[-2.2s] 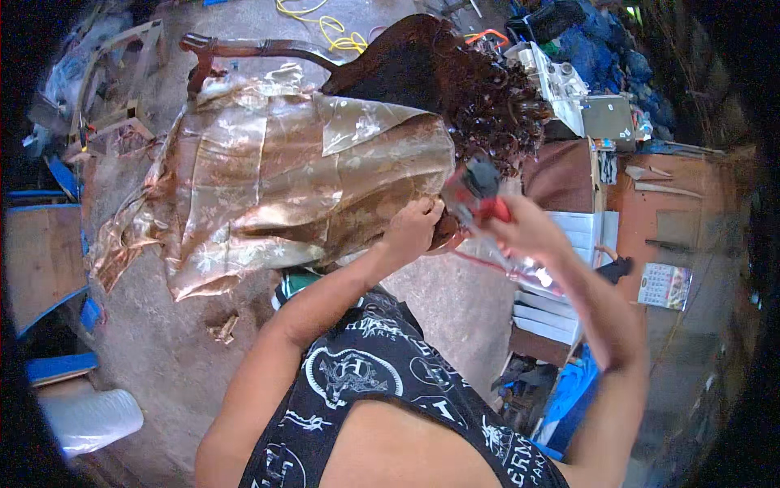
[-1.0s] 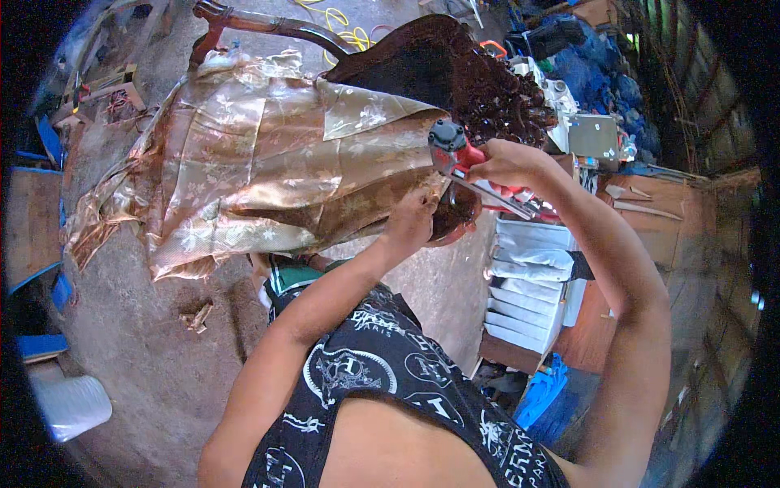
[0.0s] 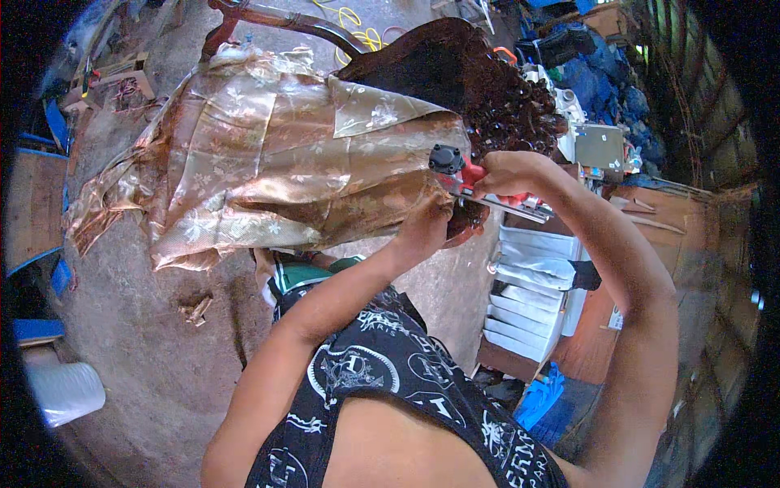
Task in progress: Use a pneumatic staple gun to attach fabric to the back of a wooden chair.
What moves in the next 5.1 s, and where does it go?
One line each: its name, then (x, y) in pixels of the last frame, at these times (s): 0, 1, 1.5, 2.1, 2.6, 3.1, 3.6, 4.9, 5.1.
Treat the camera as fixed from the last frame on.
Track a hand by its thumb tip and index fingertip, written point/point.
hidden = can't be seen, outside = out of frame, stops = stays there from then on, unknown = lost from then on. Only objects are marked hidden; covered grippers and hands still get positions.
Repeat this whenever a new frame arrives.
red and gray pneumatic staple gun: (467, 176) (493, 183) (484, 195) (467, 194) (461, 195) (459, 195) (497, 228) (348, 345) (337, 349)
gold floral satin fabric: (292, 162) (301, 164) (308, 165) (293, 167) (291, 165) (290, 165) (300, 165) (306, 148) (312, 156)
left hand: (464, 219)/(476, 213) (430, 222)/(436, 212) (433, 230)/(449, 215) (434, 231)/(449, 219) (437, 230)/(447, 221) (435, 231)/(441, 224) (406, 229)/(416, 222) (377, 185)/(373, 156) (344, 155)/(333, 143)
right hand: (476, 198)/(495, 198) (496, 206)/(503, 209) (487, 218)/(494, 218) (476, 217)/(489, 218) (471, 217)/(489, 220) (472, 217)/(494, 220) (491, 255)/(496, 252) (340, 363)/(345, 357) (333, 364)/(342, 354)

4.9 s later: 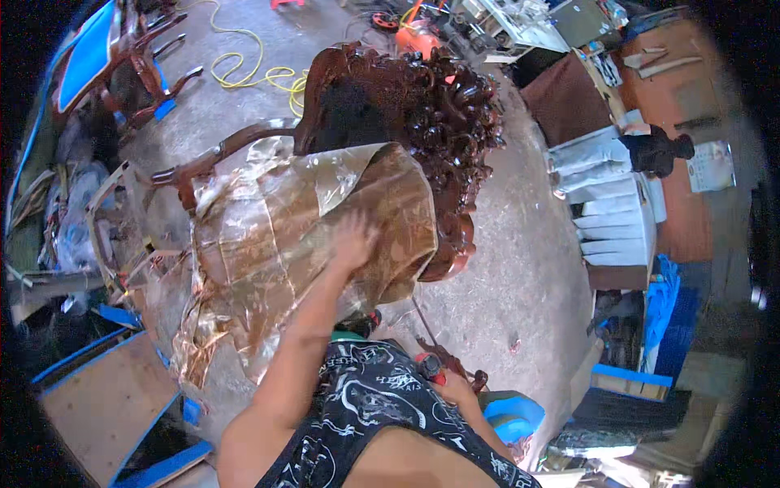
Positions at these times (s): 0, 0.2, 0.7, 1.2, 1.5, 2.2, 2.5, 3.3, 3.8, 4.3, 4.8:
red and gray pneumatic staple gun: (430, 368) (421, 377) (402, 381) (399, 371) (400, 377) (402, 375) (399, 372) (414, 378) (420, 368) stops
gold floral satin fabric: (305, 242) (318, 236) (316, 236) (313, 222) (315, 239) (311, 253) (311, 250) (308, 243) (299, 252) (299, 255) (302, 259)
left hand: (378, 232)/(361, 208) (338, 222)/(327, 213) (293, 119)/(289, 118) (404, 225)/(393, 222) (333, 266)/(327, 269) (192, 260)/(189, 260) (272, 234)/(266, 228) (394, 275)/(391, 268) (371, 273)/(375, 254) (377, 268)/(384, 244) (401, 284)/(416, 260)
right hand: (427, 387)/(434, 377) (420, 391)/(428, 378) (405, 389)/(411, 386) (404, 385)/(410, 376) (404, 389)/(410, 381) (405, 391)/(409, 378) (405, 388)/(410, 373) (413, 391)/(422, 382) (420, 383)/(427, 372) stops

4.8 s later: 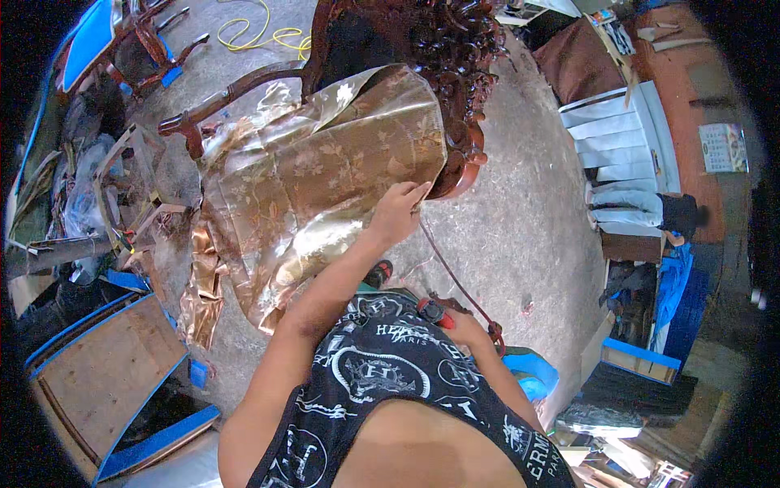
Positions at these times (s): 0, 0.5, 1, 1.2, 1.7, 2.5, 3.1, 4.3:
red and gray pneumatic staple gun: (436, 315) (434, 314) (432, 315) (430, 314) (432, 312) (436, 310) (488, 195) (422, 205)
left hand: (414, 208)/(430, 181) (399, 185)/(413, 164) (416, 189)/(426, 169) (420, 201)/(432, 176) (420, 202)/(436, 172) (430, 208)/(441, 173) (439, 217)/(447, 172) (443, 236)/(452, 221)
right hand: (436, 329)/(442, 316) (435, 328)/(440, 317) (432, 331)/(440, 317) (427, 331)/(437, 317) (429, 328)/(439, 314) (434, 326)/(443, 312) (474, 213)/(486, 213) (414, 234)/(448, 208)

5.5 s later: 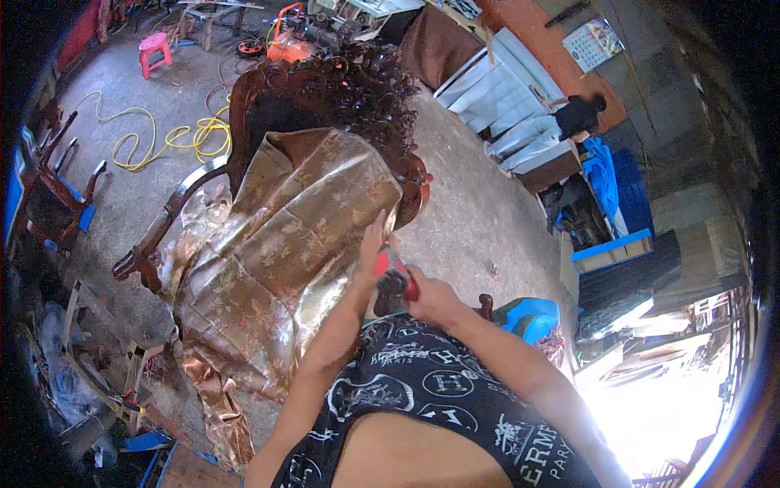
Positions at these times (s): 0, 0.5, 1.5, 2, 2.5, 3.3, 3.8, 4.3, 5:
red and gray pneumatic staple gun: (395, 276) (420, 312) (378, 250) (368, 248) (375, 262) (412, 348) (447, 280) (480, 208) (384, 82)
gold floral satin fabric: (280, 254) (284, 251) (278, 259) (281, 253) (278, 253) (300, 246) (309, 248) (292, 244) (266, 253)
left hand: (392, 233)/(385, 211) (378, 231)/(379, 210) (385, 255)/(369, 225) (383, 259)/(381, 247) (351, 280)/(347, 265) (376, 235)/(368, 219) (347, 199)/(340, 193) (325, 173)/(315, 175) (326, 226)/(312, 237)
right hand: (404, 298)/(408, 263) (427, 330)/(432, 308) (381, 274)/(392, 242) (378, 267)/(390, 244) (382, 280)/(392, 260) (429, 358)/(424, 347) (454, 289)/(452, 281) (477, 213)/(476, 211) (388, 90)/(385, 87)

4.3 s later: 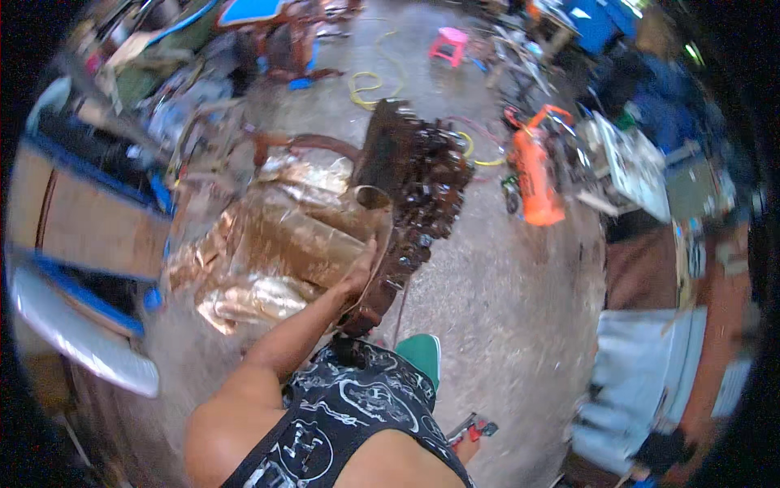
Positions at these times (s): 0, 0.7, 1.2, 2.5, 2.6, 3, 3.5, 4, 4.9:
red and gray pneumatic staple gun: (474, 431) (549, 248) (544, 134) (318, 66) (307, 69) (272, 80) (208, 118) (155, 128) (233, 206)
gold floral satin fabric: (292, 244) (280, 239) (281, 240) (298, 214) (297, 216) (305, 213) (288, 219) (289, 240) (293, 223)
left hand: (369, 239)/(377, 236) (342, 274)/(333, 268) (351, 269)/(346, 271) (367, 162)/(366, 170) (372, 155)/(370, 162) (365, 135)/(356, 142) (359, 168)/(366, 159) (375, 231)/(391, 221) (381, 174)/(386, 188)
right hand: (466, 429)/(469, 428) (544, 258)/(546, 252) (535, 140)/(535, 135) (319, 68)/(316, 69) (309, 71)/(306, 73) (273, 84)/(270, 85) (207, 122)/(209, 119) (150, 133)/(154, 131) (232, 192)/(225, 208)

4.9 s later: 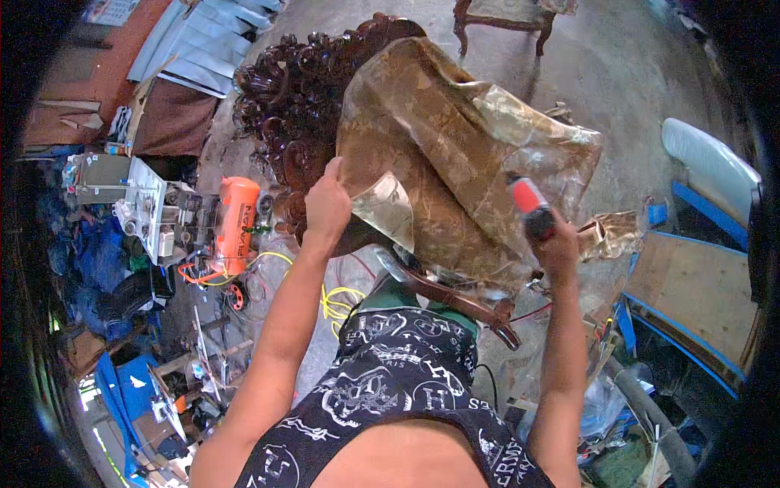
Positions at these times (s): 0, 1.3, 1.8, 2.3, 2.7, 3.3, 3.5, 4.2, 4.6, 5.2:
red and gray pneumatic staple gun: (533, 210) (580, 280) (568, 272) (565, 262) (557, 264) (564, 266) (573, 266) (673, 240) (445, 165) (386, 155)
gold floral satin fabric: (461, 168) (475, 166) (452, 174) (443, 177) (458, 164) (469, 162) (473, 160) (459, 166) (456, 151) (445, 146)
left hand: (340, 181)/(341, 164) (410, 239)/(394, 211) (291, 250)/(282, 258) (280, 262)/(274, 262) (325, 189)/(319, 182) (344, 145)/(336, 152) (345, 142)/(336, 148) (309, 158)/(297, 152) (316, 176)/(324, 152) (317, 184)/(324, 155)
right hand: (532, 229)/(543, 210) (571, 282)/(573, 285) (559, 282)/(562, 286) (556, 269)/(558, 274) (550, 272)/(553, 274) (555, 274)/(558, 278) (565, 272)/(566, 276) (664, 240)/(659, 245) (440, 178)/(442, 174) (375, 173)/(386, 172)

